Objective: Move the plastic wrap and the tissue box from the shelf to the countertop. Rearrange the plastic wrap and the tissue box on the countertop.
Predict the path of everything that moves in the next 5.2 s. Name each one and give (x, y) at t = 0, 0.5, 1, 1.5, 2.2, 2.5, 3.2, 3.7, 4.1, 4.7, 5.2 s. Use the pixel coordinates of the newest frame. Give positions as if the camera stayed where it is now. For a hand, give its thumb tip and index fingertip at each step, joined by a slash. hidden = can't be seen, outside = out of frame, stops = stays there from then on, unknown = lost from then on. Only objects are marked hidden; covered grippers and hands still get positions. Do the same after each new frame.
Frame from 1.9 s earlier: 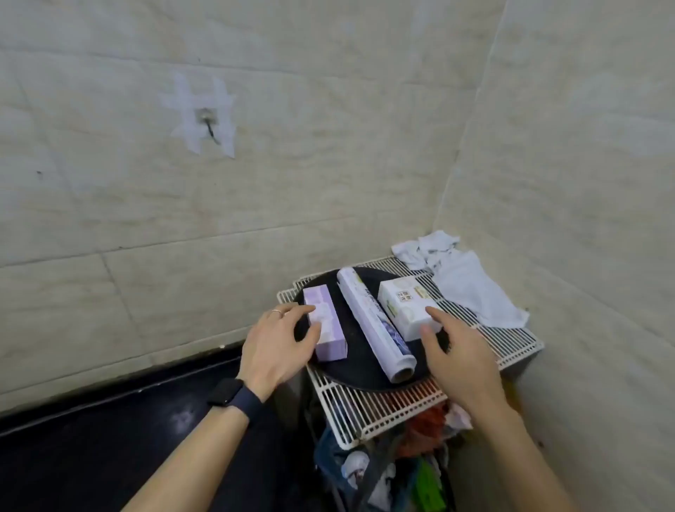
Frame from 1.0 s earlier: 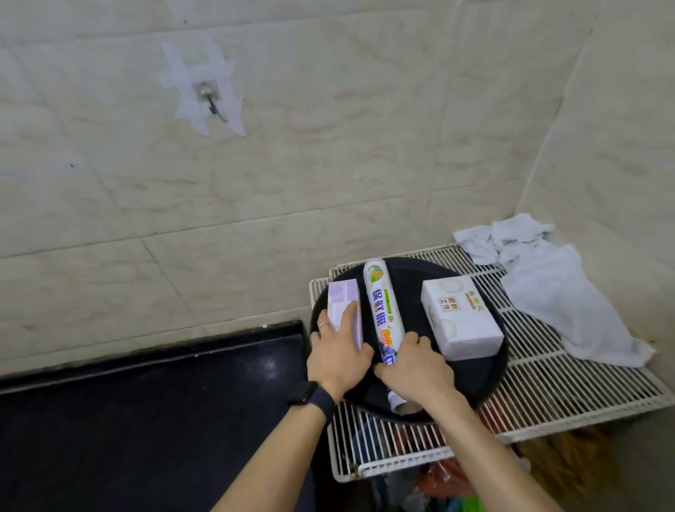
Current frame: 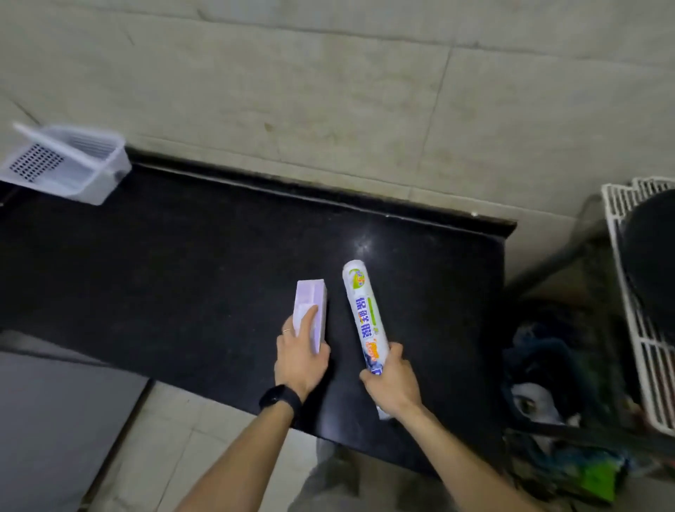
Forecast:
lilac cardboard box: (311, 312) (294, 311) (295, 301) (298, 306) (298, 306) (298, 306) (298, 306) (298, 306) (298, 306) (261, 315) (237, 338)
printed plastic wrap package: (367, 329) (319, 320) (338, 310) (338, 310) (338, 310) (338, 310) (338, 310) (338, 310) (338, 310) (314, 329) (319, 328)
white rectangular tissue pack: outside outside outside outside outside outside (493, 316) (369, 319) stops
left hand: (323, 345)/(314, 308) (296, 328)/(297, 302) (315, 322)/(311, 291) (665, 281)/(659, 224) outside outside (381, 309)/(362, 283) (302, 340)/(292, 310) (301, 344)/(293, 312) (273, 348)/(252, 304) (247, 369)/(235, 335)
right hand: (363, 372)/(383, 358) (301, 367)/(335, 339) (335, 371)/(350, 328) outside outside outside (502, 363)/(530, 313) (360, 351)/(384, 314) (353, 358)/(379, 319) (308, 342)/(326, 318) (307, 355)/(338, 324)

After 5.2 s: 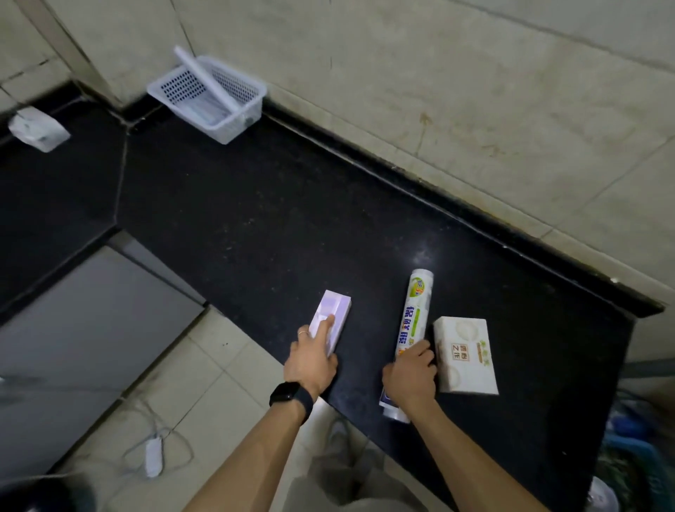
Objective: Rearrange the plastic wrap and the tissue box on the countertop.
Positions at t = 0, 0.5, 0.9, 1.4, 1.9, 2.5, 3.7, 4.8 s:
lilac cardboard box: (330, 320) (305, 309) (186, 262) outside outside (30, 157) (107, 136) (106, 144)
printed plastic wrap package: (410, 340) (400, 347) (306, 272) (92, 245) (76, 221) (100, 163) (134, 143) (139, 147)
left hand: (332, 354)/(328, 316) (309, 346)/(301, 301) (202, 307)/(170, 255) outside outside (31, 175)/(15, 149) (107, 150)/(96, 128) (227, 229)/(253, 215)
right hand: (390, 362)/(430, 343) (384, 375)/(405, 359) (307, 309)/(324, 245) (102, 289)/(101, 212) (74, 258)/(85, 196) (94, 184)/(112, 145) (126, 160)/(147, 137) (240, 278)/(273, 270)

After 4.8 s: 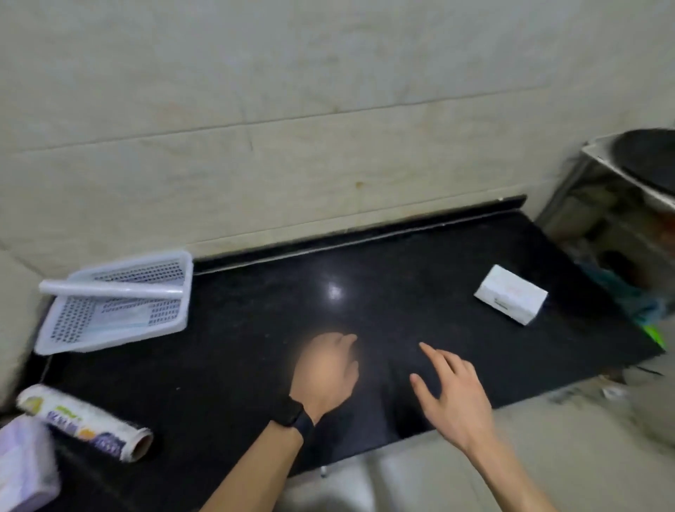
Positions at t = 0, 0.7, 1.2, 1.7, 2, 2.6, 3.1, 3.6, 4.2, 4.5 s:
white rectangular tissue pack: (512, 293) (512, 293) (501, 286) (502, 285) (474, 284) (255, 465) outside outside outside outside
left hand: (355, 359)/(354, 331) (475, 320)/(469, 302) (463, 316)/(449, 304) (460, 302)/(447, 291) (426, 318)/(409, 306) outside outside outside outside outside
right hand: (414, 377)/(424, 346) (523, 323)/(528, 304) (491, 289)/(508, 266) (495, 291)/(509, 263) (474, 292)/(470, 256) outside/(220, 419) outside outside outside outside

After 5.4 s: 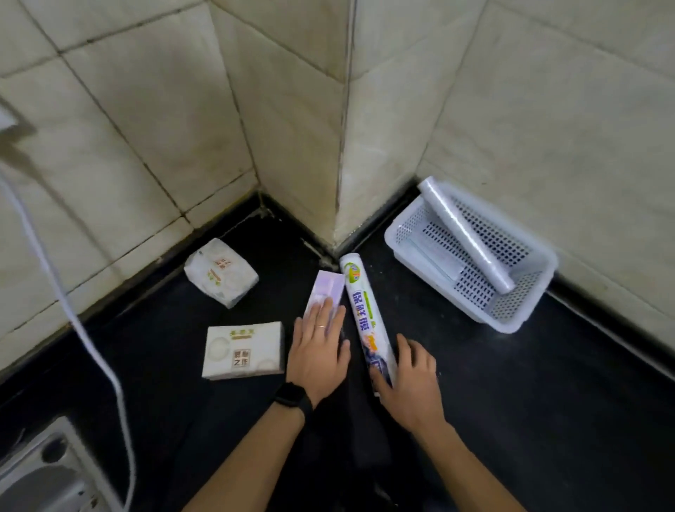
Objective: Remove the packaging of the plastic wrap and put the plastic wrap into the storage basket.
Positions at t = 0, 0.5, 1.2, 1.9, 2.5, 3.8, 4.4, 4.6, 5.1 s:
printed plastic wrap package: (367, 320) (372, 325) (427, 337) (440, 358) (453, 372) (485, 424) (494, 436) stops
thick roll of plastic wrap: hidden hidden hidden hidden hidden (438, 355) (486, 345) (475, 290) (458, 219)
left hand: (345, 343)/(338, 309) (354, 332)/(335, 301) (475, 324)/(444, 311) (458, 326)/(452, 332) (470, 337)/(468, 339) (370, 319)/(366, 319) (435, 282)/(429, 277) (434, 232)/(426, 228) (411, 234)/(393, 209)
right hand: (374, 369)/(402, 339) (388, 375)/(402, 369) (464, 404)/(496, 346) (501, 436)/(524, 376) (528, 463)/(530, 429) (539, 508)/(568, 465) (520, 411)/(534, 352) (503, 341)/(514, 299) (473, 254)/(489, 235)

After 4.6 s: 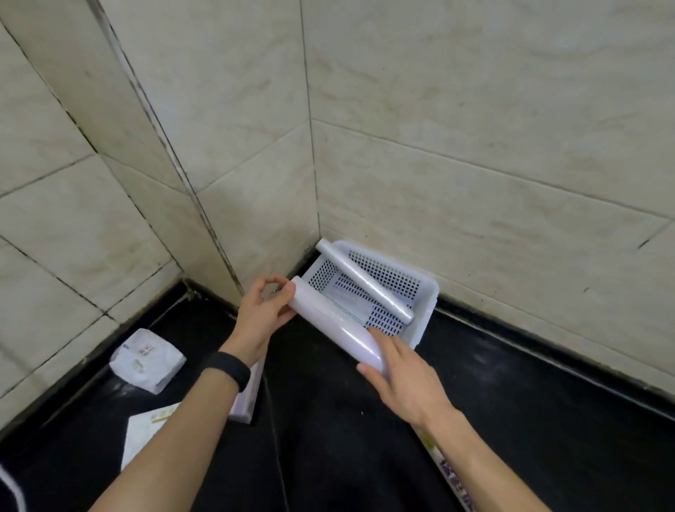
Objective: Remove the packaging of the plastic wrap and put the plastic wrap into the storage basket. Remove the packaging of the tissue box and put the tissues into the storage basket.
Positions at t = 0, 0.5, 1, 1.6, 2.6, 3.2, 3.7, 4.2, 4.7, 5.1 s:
lilac cardboard box: (248, 396) (248, 396) (248, 396) (248, 396) (319, 409) (411, 477) (417, 485) (410, 466) (405, 455) (398, 453)
thick roll of plastic wrap: (337, 325) (342, 268) (351, 267) (352, 271) (364, 281) stops
left hand: (293, 285)/(288, 283) (310, 289)/(294, 270) (310, 294)/(298, 274) (309, 295)/(300, 274) (329, 427)/(334, 383) (392, 489)/(395, 437) (394, 504)/(389, 453) (400, 485)/(390, 426) (387, 471)/(402, 432) (403, 476)/(392, 402)
right hand: (361, 364)/(371, 326) (356, 295)/(370, 276) (365, 291)/(373, 271) (366, 293)/(376, 265) (344, 389)/(347, 368) (402, 472)/(420, 453) (448, 465)/(439, 462) (437, 451)/(436, 433) (421, 474)/(423, 442) (424, 466)/(424, 460)

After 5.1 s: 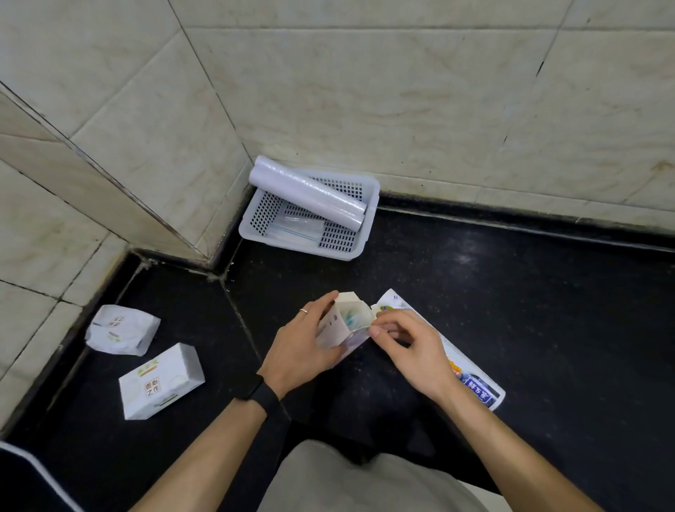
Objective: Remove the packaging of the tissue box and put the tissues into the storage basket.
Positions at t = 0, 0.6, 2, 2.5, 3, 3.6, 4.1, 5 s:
lilac cardboard box: (344, 325) (348, 333) (342, 338) (307, 338) (312, 356) stops
folded bundle of translucent bags with blue stripe: (355, 316) (362, 311) (362, 328) (375, 327) (357, 316) (318, 280) (311, 225) (309, 237)
left hand: (355, 343)/(336, 289) (365, 335)/(346, 285) (354, 352)/(350, 303) (316, 351)/(317, 312) (338, 283)/(344, 298) (305, 282)/(301, 255) (269, 225)/(253, 207) (273, 233)/(258, 212)
right hand: (371, 330)/(371, 326) (367, 336)/(376, 316) (364, 331)/(359, 322) (406, 318)/(399, 314) (388, 312)/(387, 300) (335, 282)/(340, 273) (326, 224)/(334, 217) (328, 234)/(332, 231)

